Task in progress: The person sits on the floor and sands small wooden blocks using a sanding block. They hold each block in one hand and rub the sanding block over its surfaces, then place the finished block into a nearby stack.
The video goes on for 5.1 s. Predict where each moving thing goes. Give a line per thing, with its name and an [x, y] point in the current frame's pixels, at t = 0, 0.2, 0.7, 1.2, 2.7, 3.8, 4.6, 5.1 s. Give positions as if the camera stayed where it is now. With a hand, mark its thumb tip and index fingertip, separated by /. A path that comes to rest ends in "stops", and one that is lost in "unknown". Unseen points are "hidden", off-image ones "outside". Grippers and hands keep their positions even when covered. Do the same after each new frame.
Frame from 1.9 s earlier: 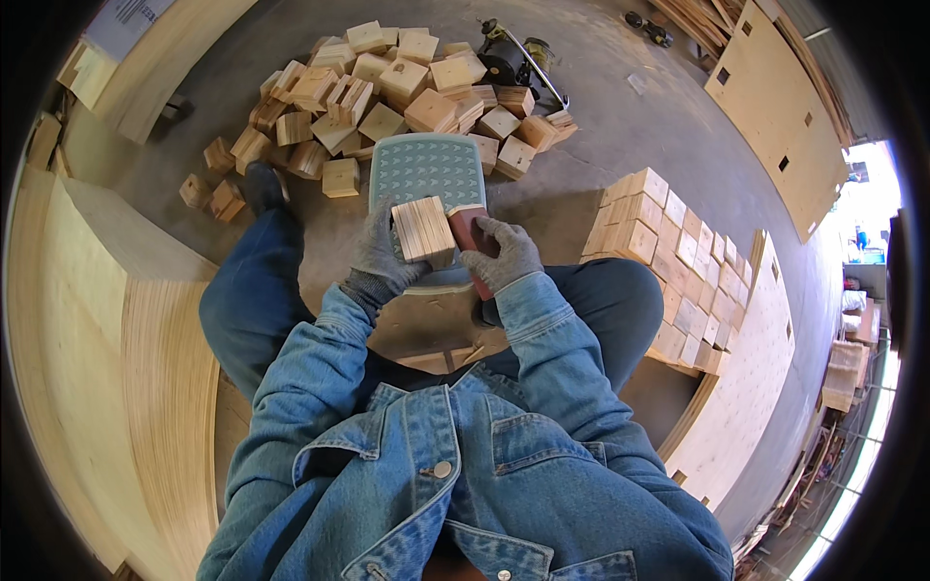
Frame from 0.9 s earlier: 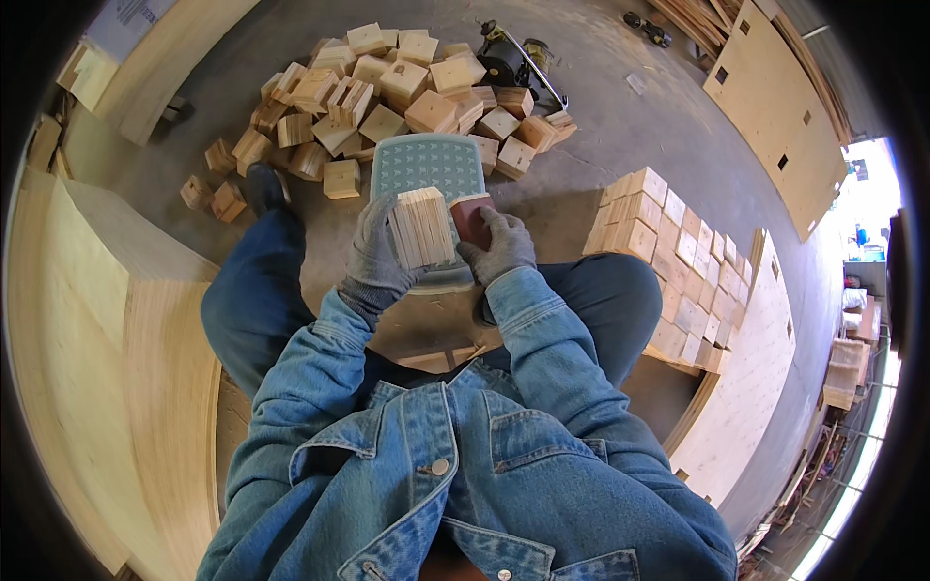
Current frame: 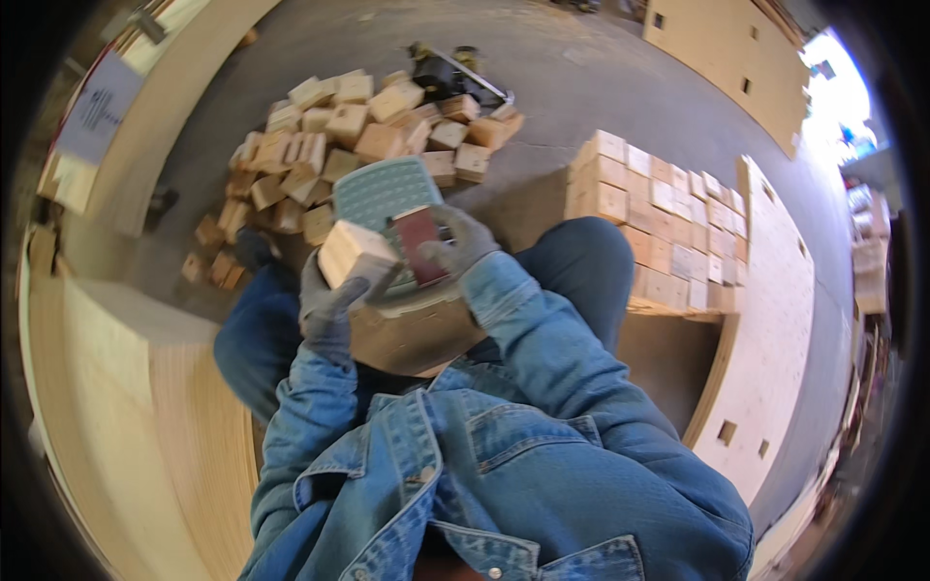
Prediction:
pale layered wooden block: [357, 259] [357, 260] [367, 256] [370, 258] [582, 255] hidden hidden hidden
left hand: [363, 282]/[332, 245] [377, 286]/[325, 246] [356, 292]/[336, 238] [391, 294]/[338, 236] [371, 274]/[355, 249] [384, 280]/[365, 255] [380, 278]/[365, 253] [381, 269]/[373, 251]
right hand: [420, 251]/[430, 209] [411, 257]/[422, 215] [418, 242]/[418, 218] [387, 268]/[400, 233] [571, 265]/[602, 259] [545, 257]/[561, 237] [549, 281]/[561, 268] [589, 200]/[600, 187]

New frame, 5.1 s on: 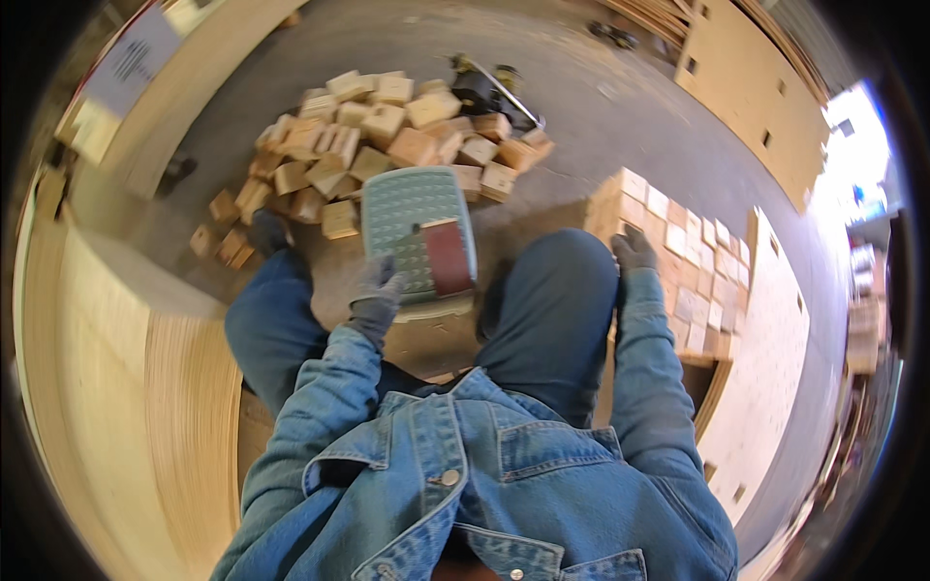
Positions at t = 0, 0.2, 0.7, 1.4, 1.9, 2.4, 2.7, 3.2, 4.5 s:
reddish-brown sanding block: [446, 257] [446, 257] [446, 257] [459, 238] [456, 252] [457, 253] [458, 248] [462, 230] [453, 252]
orange-striped layered wooden block: [413, 148] [413, 148] [413, 148] [413, 148] [413, 148] [413, 148] [413, 148] [413, 148] [361, 215]
left hand: [407, 274]/[401, 256] [405, 276]/[397, 257] [389, 280]/[380, 258] [382, 280]/[376, 263] [395, 281]/[395, 270] [396, 277]/[385, 258] [378, 234]/[343, 209] [406, 163]/[378, 125] [348, 230]/[338, 216]
right hand: [614, 237]/[625, 226] [603, 208]/[610, 187] [443, 260]/[444, 236] [448, 275]/[447, 251] [456, 288]/[456, 254] [459, 290]/[459, 257] [457, 293]/[455, 262] [452, 309]/[448, 264] [464, 277]/[482, 228]

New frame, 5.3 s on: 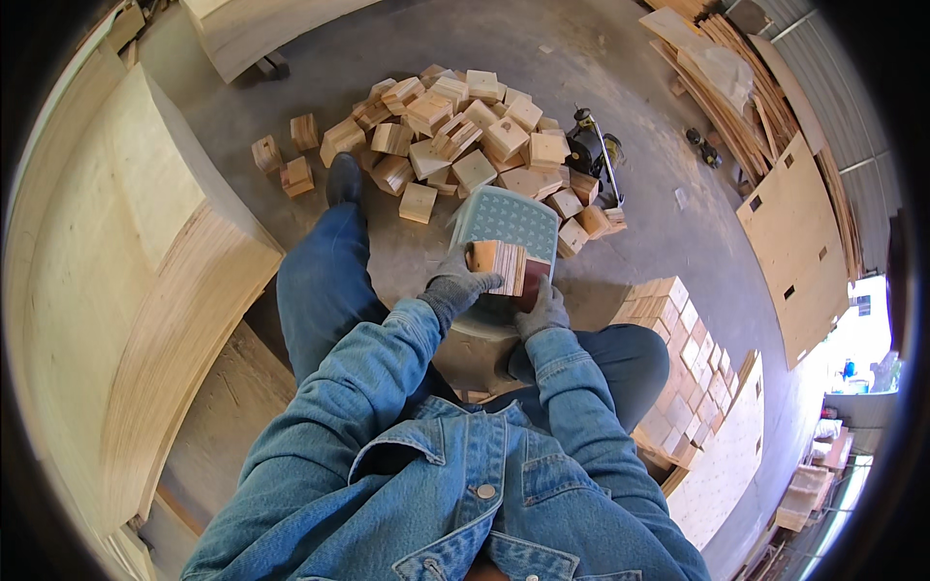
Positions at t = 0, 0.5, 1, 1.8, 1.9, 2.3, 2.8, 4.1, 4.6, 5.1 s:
reddish-brown sanding block: [532, 283] [523, 279] [539, 264] [542, 259] [563, 267] [541, 290] [542, 296] [556, 271] [523, 277] [521, 243]
light blue plastic stool: [503, 247] [503, 247] [503, 247] [503, 247] [503, 247] [485, 254] [490, 253] [498, 232] stops
left hand: [500, 281]/[478, 246] [481, 267]/[468, 242] [479, 267]/[471, 243] [439, 278]/[446, 232] [426, 268]/[427, 226] [440, 246]/[444, 253] [451, 245]/[449, 251] [446, 247]/[429, 224] [502, 278]/[494, 235] [510, 287]/[497, 240]
right hand: [513, 311]/[546, 275] [510, 311]/[542, 273] [514, 294]/[553, 263] [525, 290]/[554, 261] [539, 289]/[570, 270] [531, 300]/[542, 289] [536, 302]/[537, 284] [544, 285]/[568, 268] [515, 315]/[541, 268] [511, 271]/[533, 236]

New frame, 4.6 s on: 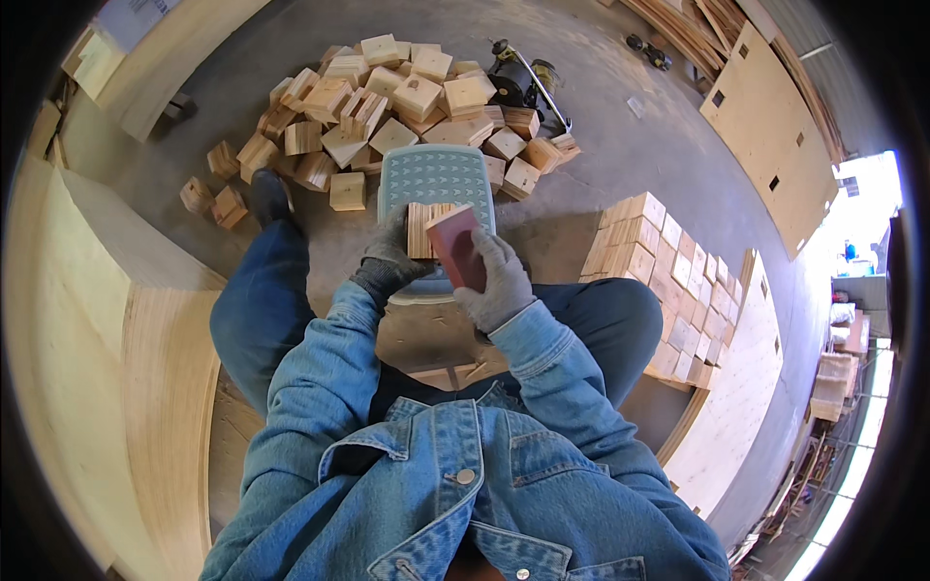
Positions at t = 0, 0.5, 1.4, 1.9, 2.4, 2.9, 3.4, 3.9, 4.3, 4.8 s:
reddish-brown sanding block: [458, 248] [450, 212] [435, 201] [475, 266] [441, 186] [477, 267] [437, 187] [460, 266] [448, 179] [475, 260]
orange-striped layered wooden block: [429, 229] [429, 236] [434, 237] [448, 227] [439, 235] [451, 227] [437, 234] [449, 223] [445, 233] [449, 227]
right hand: [463, 290]/[478, 232] [448, 244]/[463, 198] [433, 232]/[435, 189] [466, 296]/[468, 251] [432, 217]/[437, 177] [468, 300]/[470, 256] [429, 217]/[433, 176] [455, 299]/[453, 257] [439, 209]/[444, 169] [467, 293]/[470, 252]

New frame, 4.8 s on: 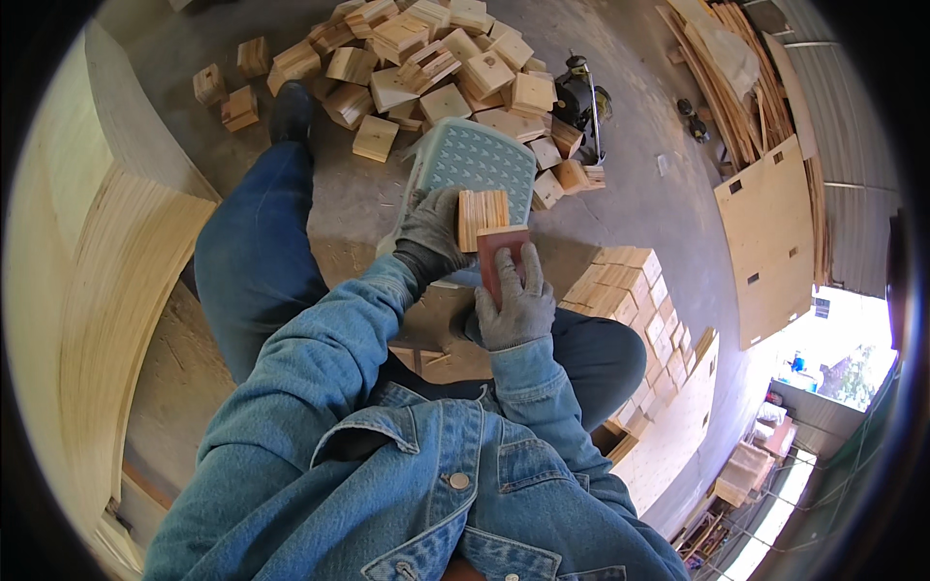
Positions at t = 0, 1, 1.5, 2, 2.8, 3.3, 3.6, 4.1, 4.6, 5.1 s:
reddish-brown sanding block: [504, 263] [515, 249] [522, 193] [520, 233] [501, 256] [499, 184] [488, 264] [486, 172] [492, 266] [507, 177]
right hand: [484, 293]/[502, 253] [495, 279]/[512, 239] [500, 220]/[522, 182] [499, 258]/[519, 218] [483, 289]/[499, 247] [481, 213]/[498, 172] [472, 297]/[488, 253] [470, 201]/[485, 161] [476, 299]/[488, 257] [491, 202]/[507, 164]

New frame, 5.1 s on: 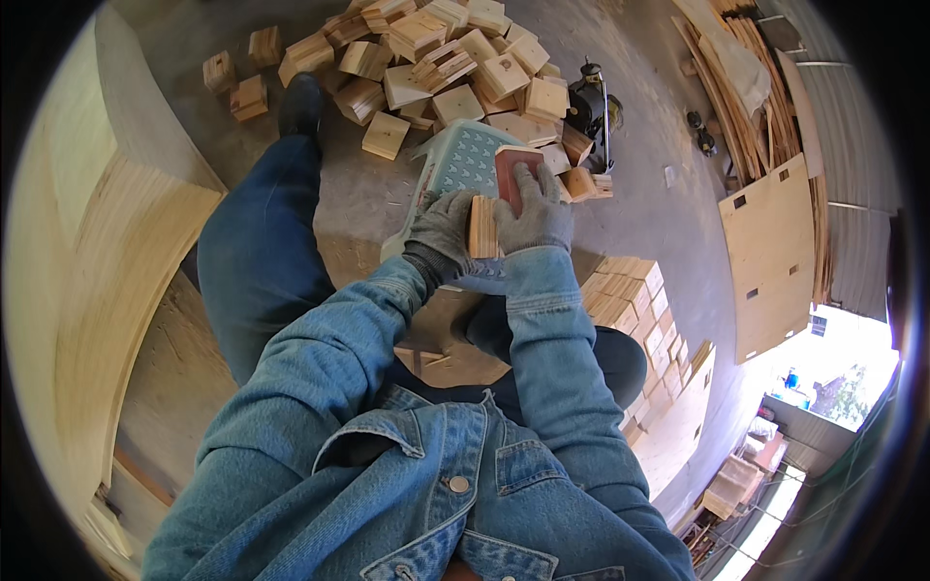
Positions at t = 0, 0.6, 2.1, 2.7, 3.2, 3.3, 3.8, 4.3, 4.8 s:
reddish-brown sanding block: [519, 182] [515, 263] [516, 270] [534, 267] [517, 250] [517, 220] [528, 245] [515, 221] [530, 262]
right hand: [501, 206]/[519, 169] [495, 294]/[516, 254] [506, 277]/[523, 255] [516, 277]/[545, 254] [493, 278]/[515, 240] [498, 248]/[519, 210] [502, 274]/[527, 236] [496, 254]/[517, 215] [506, 286]/[525, 255]

